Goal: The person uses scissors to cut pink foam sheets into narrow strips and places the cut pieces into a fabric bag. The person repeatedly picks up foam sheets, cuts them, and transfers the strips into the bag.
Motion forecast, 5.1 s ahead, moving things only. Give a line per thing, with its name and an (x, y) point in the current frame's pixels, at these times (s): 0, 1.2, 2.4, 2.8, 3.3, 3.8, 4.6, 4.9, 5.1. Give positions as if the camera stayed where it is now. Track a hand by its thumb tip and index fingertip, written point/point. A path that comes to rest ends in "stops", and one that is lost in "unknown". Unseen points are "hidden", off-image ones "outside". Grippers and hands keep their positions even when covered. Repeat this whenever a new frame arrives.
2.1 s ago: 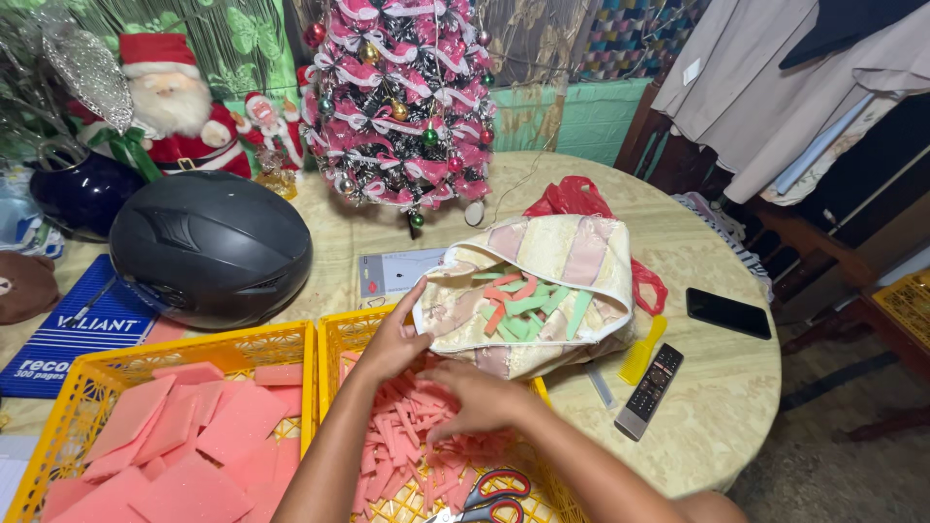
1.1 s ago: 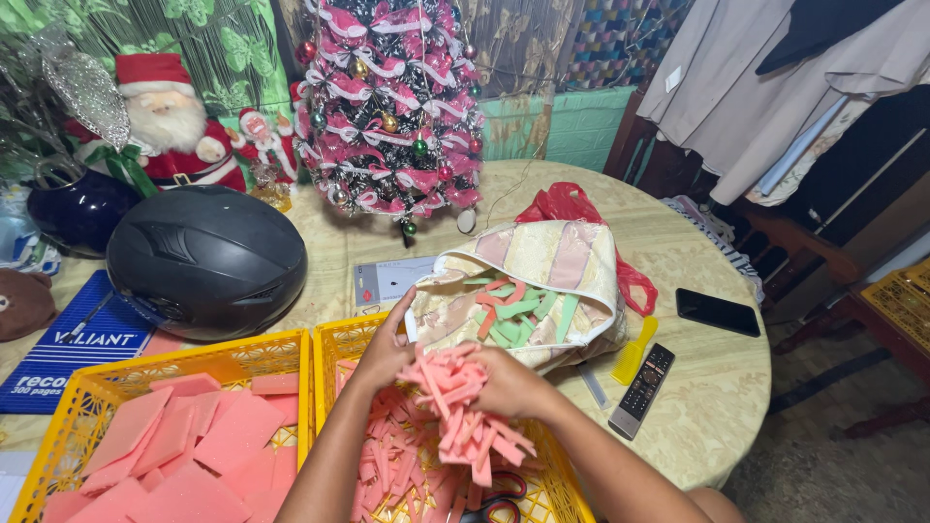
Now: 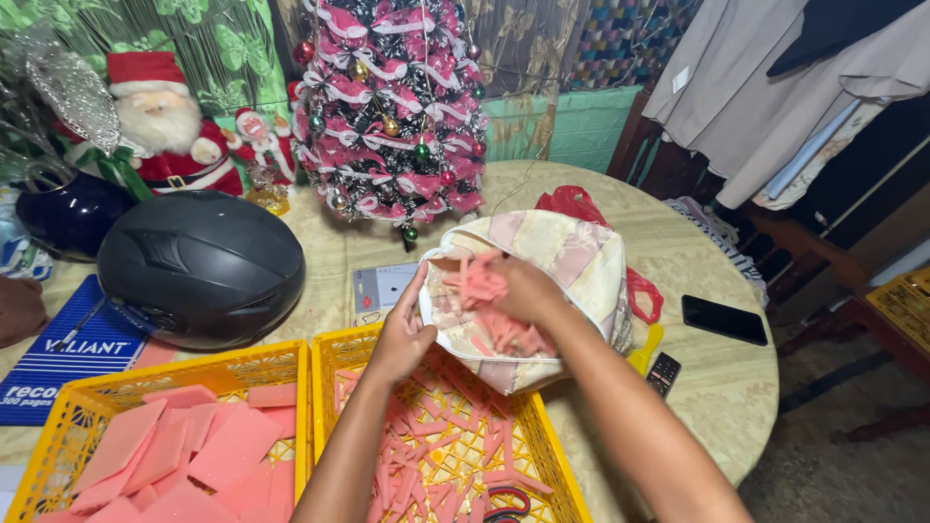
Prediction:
cream and pink fabric bag: (529, 295) (513, 306) (524, 297) (527, 293) (538, 285) (528, 295) (529, 300) stops
handful of pink foam strips: (485, 298) (505, 304) (505, 304) hidden hidden hidden hidden hidden hidden
handful of pink foam strips: (418, 443) (398, 463) (448, 363) (494, 296) (527, 288) (506, 305) hidden hidden hidden
small handful of pink foam strips: hidden hidden hidden hidden hidden hidden (479, 430) (472, 464) (474, 474)
left hand: (432, 333)/(423, 264) (395, 351)/(397, 299) (420, 354)/(403, 297) (428, 328)/(415, 270) (437, 331)/(433, 274) (421, 323)/(421, 284) (418, 348)/(417, 309) (418, 357)/(418, 318) (418, 355)/(417, 316)
right hand: (496, 305)/(492, 271) (399, 493)/(376, 408) (456, 371)/(450, 347) (494, 320)/(485, 288) (533, 287)/(544, 277) (509, 323)/(507, 302) (453, 478)/(453, 408) (466, 513)/(454, 453) (475, 471)/(460, 456)

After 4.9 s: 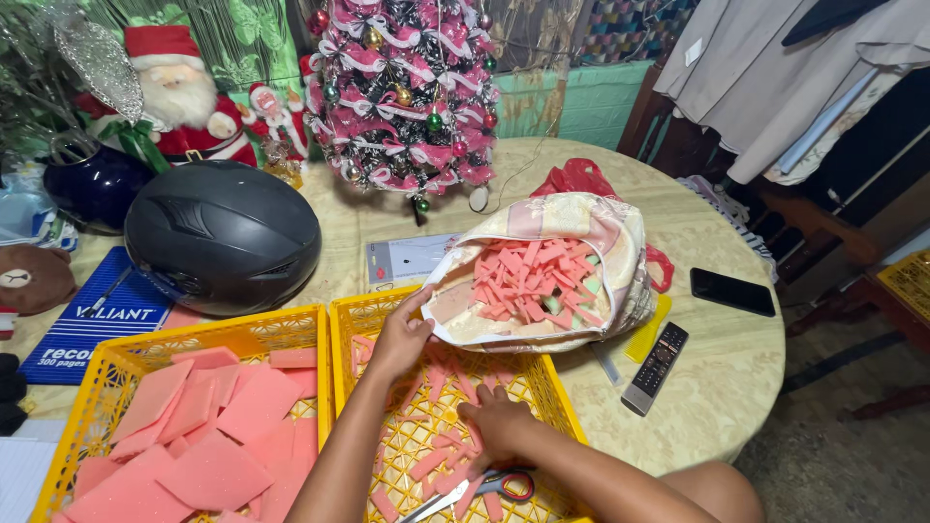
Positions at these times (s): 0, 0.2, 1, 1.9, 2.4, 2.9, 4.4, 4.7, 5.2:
cream and pink fabric bag: (539, 273) (538, 272) (546, 270) (531, 270) (533, 270) (535, 270) (557, 249) (548, 248) (557, 256)
small handful of pink foam strips: (484, 426) (486, 436) (488, 274) hidden hidden hidden hidden hidden hidden
small handful of pink foam strips: hidden hidden hidden (407, 375) (429, 397) (455, 391) (521, 254) hidden hidden
left hand: (432, 324)/(432, 287) (433, 322)/(431, 285) (430, 314)/(429, 275) (392, 310)/(413, 279) (406, 310)/(419, 286) (429, 294)/(425, 271) (446, 260)/(452, 213) (438, 265)/(441, 220) (457, 275)/(452, 223)
right hand: (479, 470)/(466, 416) (487, 433)/(473, 419) (490, 276)/(489, 251) (400, 395)/(404, 355) (427, 440)/(413, 376) (460, 401)/(462, 400) (526, 293)/(510, 242) (558, 259)/(554, 237) (645, 263)/(634, 240)

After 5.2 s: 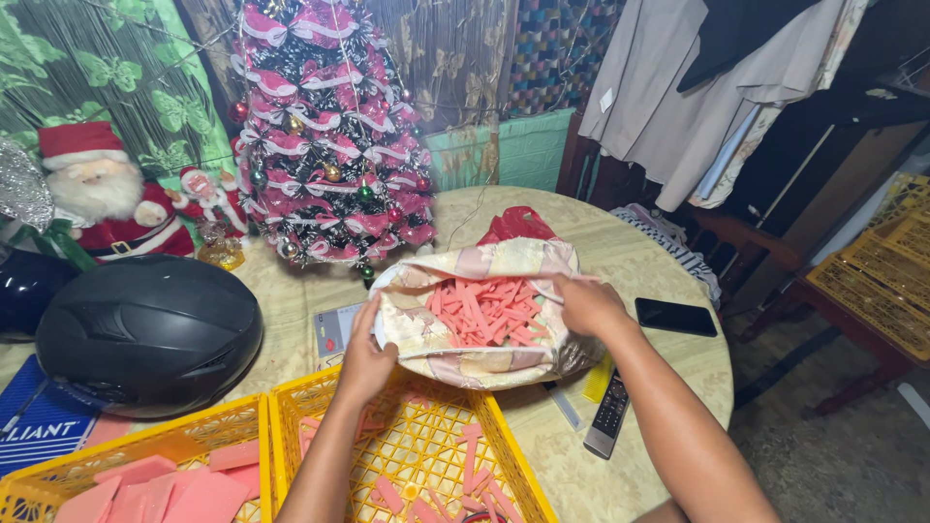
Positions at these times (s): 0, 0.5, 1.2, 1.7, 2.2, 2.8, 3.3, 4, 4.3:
scissors with grey and red handles: (477, 516) (477, 516) (477, 516) (477, 516) outside (429, 490) (372, 452) (353, 473) (354, 463)
left hand: (389, 346)/(377, 295) (424, 337)/(411, 285) (420, 350)/(400, 307) (372, 363)/(354, 332) (278, 439)/(269, 418) (273, 454)/(263, 433) (368, 467)/(362, 456) (295, 468)/(306, 460) outside
right hand: (570, 307)/(557, 285) (496, 323)/(483, 314) (547, 341)/(539, 322) (500, 305)/(499, 292) outside (408, 516)/(413, 511) (367, 478)/(357, 461) (359, 507)/(355, 509) outside/(353, 515)

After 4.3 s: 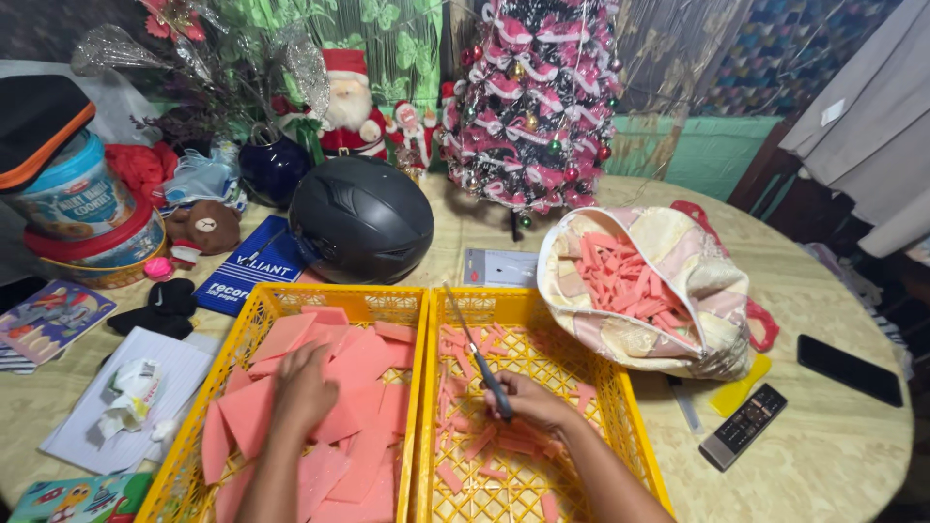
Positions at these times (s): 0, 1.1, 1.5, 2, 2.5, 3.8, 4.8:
scissors with grey and red handles: (484, 366) (523, 369) (519, 369) stops
square pink foam sheet: (334, 407) (461, 325) stops
left hand: (330, 380)/(324, 342) (446, 332)/(447, 321) (456, 336)/(458, 330) stops
right hand: (486, 399)/(486, 396) (522, 392)/(515, 393) (518, 402)/(525, 406) stops

